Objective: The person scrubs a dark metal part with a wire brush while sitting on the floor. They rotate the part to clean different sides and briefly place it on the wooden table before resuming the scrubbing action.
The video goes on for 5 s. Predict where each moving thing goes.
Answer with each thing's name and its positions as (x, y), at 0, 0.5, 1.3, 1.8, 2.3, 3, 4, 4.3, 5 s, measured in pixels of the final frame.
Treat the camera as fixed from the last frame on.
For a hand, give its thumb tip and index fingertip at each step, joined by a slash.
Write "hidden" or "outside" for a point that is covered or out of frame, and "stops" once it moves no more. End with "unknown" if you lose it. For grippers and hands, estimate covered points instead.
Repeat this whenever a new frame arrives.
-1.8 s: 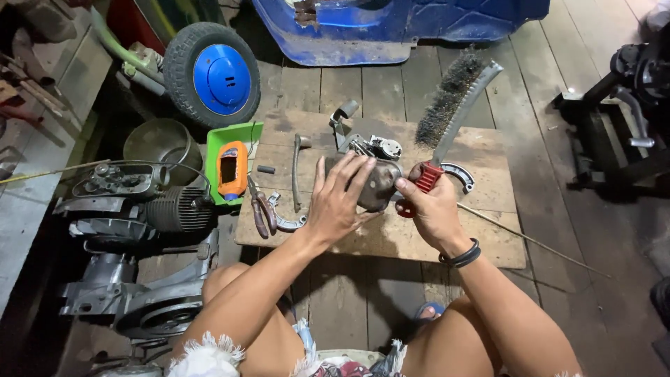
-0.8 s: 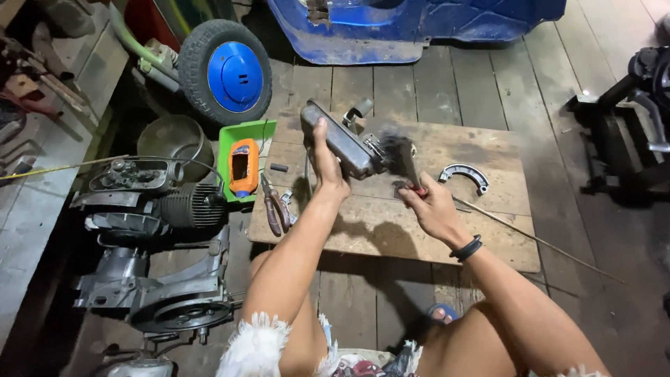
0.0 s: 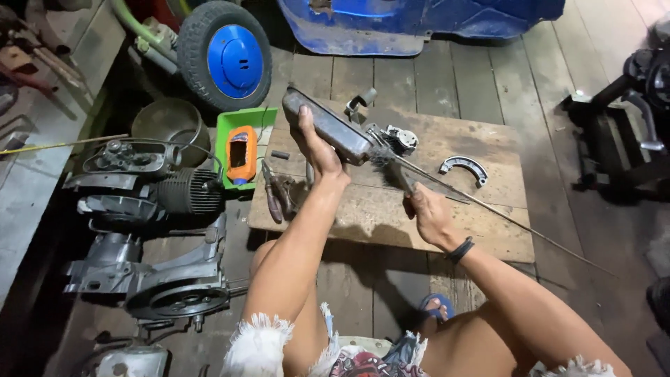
dark metal cover: (329, 127) (340, 125) (345, 131) (350, 127) (354, 127) (362, 129) (346, 126) (352, 128) (353, 129)
red-handled wire brush: (401, 178) (407, 175) (402, 168) (412, 164) (414, 167) (421, 165) (410, 172) stops
left hand: (301, 95)/(295, 106) (330, 98)/(310, 104) (341, 104)/(312, 115) (340, 105)/(324, 115) (341, 110)/(321, 119) (353, 107)/(330, 116) (331, 99)/(321, 111) (340, 103)/(322, 115) (344, 105)/(322, 114)
right hand: (415, 188)/(406, 208) (424, 187)/(414, 208) (419, 181)/(413, 202) (425, 175)/(420, 196) (435, 181)/(431, 203) (440, 180)/(435, 201) (430, 185)/(431, 206) (435, 185)/(434, 206) (436, 185)/(434, 206)

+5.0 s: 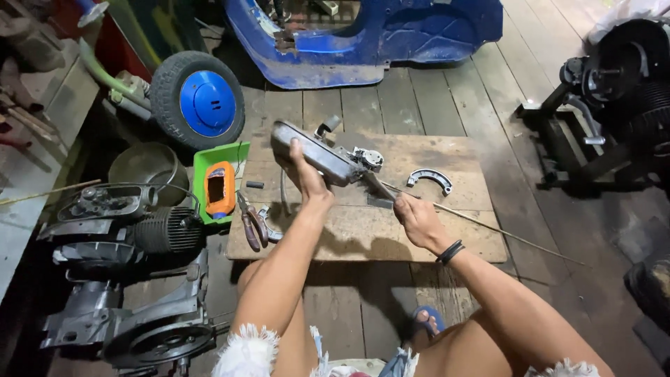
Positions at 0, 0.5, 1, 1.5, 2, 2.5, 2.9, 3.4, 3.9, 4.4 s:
dark metal cover: (315, 153) (334, 158) (320, 153) (326, 154) (316, 153) (328, 157) (321, 153) (327, 157) (318, 152) (320, 153)
left hand: (302, 132)/(286, 142) (329, 134)/(294, 140) (307, 131)/(297, 139) (310, 133)/(300, 143) (301, 133)/(291, 143) (318, 135)/(309, 146) (306, 130)/(300, 142) (321, 135)/(313, 149) (300, 125)/(298, 138) (303, 127)/(300, 139)

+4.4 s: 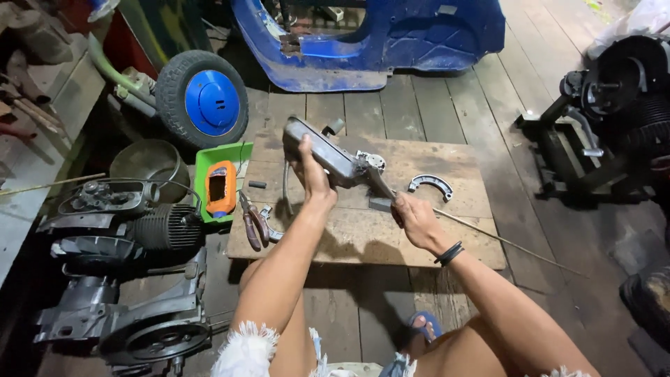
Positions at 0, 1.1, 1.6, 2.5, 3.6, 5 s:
left hand: (308, 127)/(303, 139) (309, 135)/(289, 139) (317, 137)/(308, 150) (296, 126)/(290, 137) (293, 126)/(284, 143) (311, 150)/(297, 160)

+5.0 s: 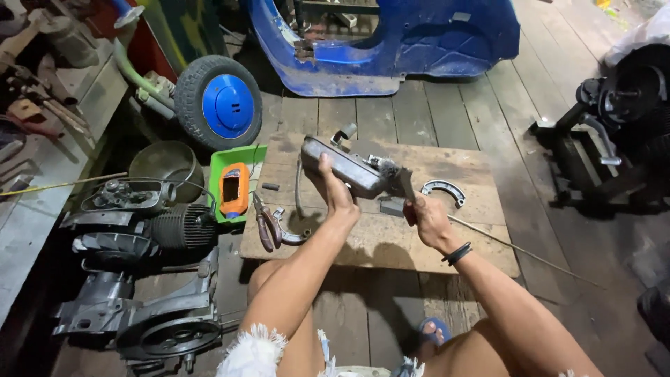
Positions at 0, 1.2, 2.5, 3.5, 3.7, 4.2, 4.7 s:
dark metal cover: (343, 169) (330, 160) (344, 159) (363, 168) (351, 169) (355, 177) (346, 178)
red-handled wire brush: (405, 186) (422, 183) (404, 189) (399, 182) (418, 175) (446, 191) (459, 192)
left hand: (327, 155)/(312, 165) (306, 134)/(297, 143) (325, 134)/(324, 139) (367, 150)/(342, 140) (345, 132)/(344, 139) (345, 142)/(350, 154) (340, 142)/(340, 152)
right hand: (416, 194)/(407, 218) (437, 193)/(432, 217) (423, 202)/(419, 222) (416, 197)/(412, 216) (426, 194)/(422, 207) (461, 209)/(451, 203) (474, 207)/(460, 215)

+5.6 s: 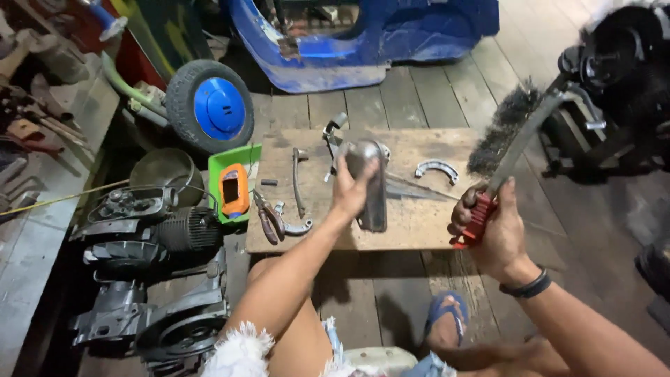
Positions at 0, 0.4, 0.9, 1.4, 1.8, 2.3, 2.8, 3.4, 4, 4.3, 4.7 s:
dark metal cover: (367, 182) (395, 213) (364, 231) (345, 233) (354, 226) (344, 222) (346, 219) (328, 206) (315, 200) (313, 206) (336, 183)
red-handled wire brush: (510, 155) (467, 177) (457, 175) (517, 167) (485, 164) (407, 221) (419, 222) (421, 215) (465, 164) (471, 173) (448, 168)
left hand: (376, 159)/(351, 150) (414, 221)/(390, 176) (382, 239)/(354, 199) (348, 217)/(325, 196) (351, 207)/(331, 192) (329, 200)/(322, 188) (333, 197)/(313, 188) (323, 184)/(307, 176) (324, 189)/(299, 170) (325, 196)/(296, 175) (341, 165)/(319, 152)
right hand: (515, 179)/(468, 203) (482, 189)/(448, 212) (465, 192)/(457, 219) (515, 189)/(490, 194) (478, 184)/(464, 199) (417, 233)/(431, 234) (433, 234)/(445, 234) (435, 229)/(440, 226) (469, 188)/(472, 183) (475, 202)/(479, 199) (450, 197)/(458, 198)

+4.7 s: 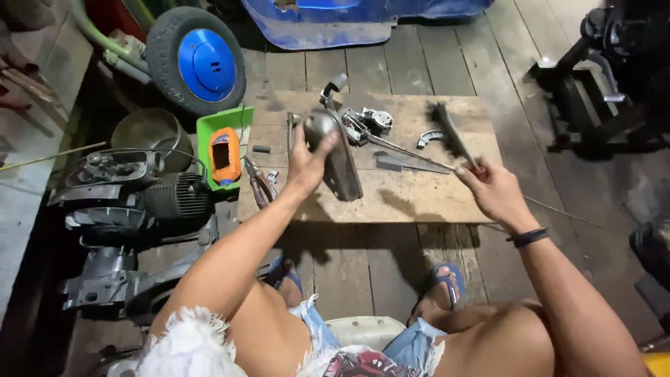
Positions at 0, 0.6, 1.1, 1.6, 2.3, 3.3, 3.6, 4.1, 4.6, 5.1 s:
dark metal cover: (335, 154) (347, 161) (357, 149) (371, 142) (346, 135) (344, 139) (328, 133) (320, 125) (342, 135) (344, 132)
red-handled wire brush: (456, 141) (425, 125) (394, 112) (424, 91) (382, 113) (382, 120) (378, 127) (373, 123) (381, 118) (385, 115)
left hand: (342, 135)/(317, 118) (370, 149)/(338, 125) (374, 174)/(355, 118) (391, 159)/(361, 105) (367, 149)/(327, 102) (366, 151)/(322, 110) (359, 145)/(309, 104) (353, 138)/(298, 100) (363, 157)/(319, 108) (366, 154)/(319, 102)
right hand: (457, 173)/(464, 175) (423, 157)/(433, 165) (370, 147)/(382, 142) (391, 130)/(401, 130) (397, 134)/(397, 137) (395, 137)/(396, 147) (391, 145)/(389, 151) (387, 140)/(388, 149) (393, 138)/(392, 146) (397, 137)/(396, 142)

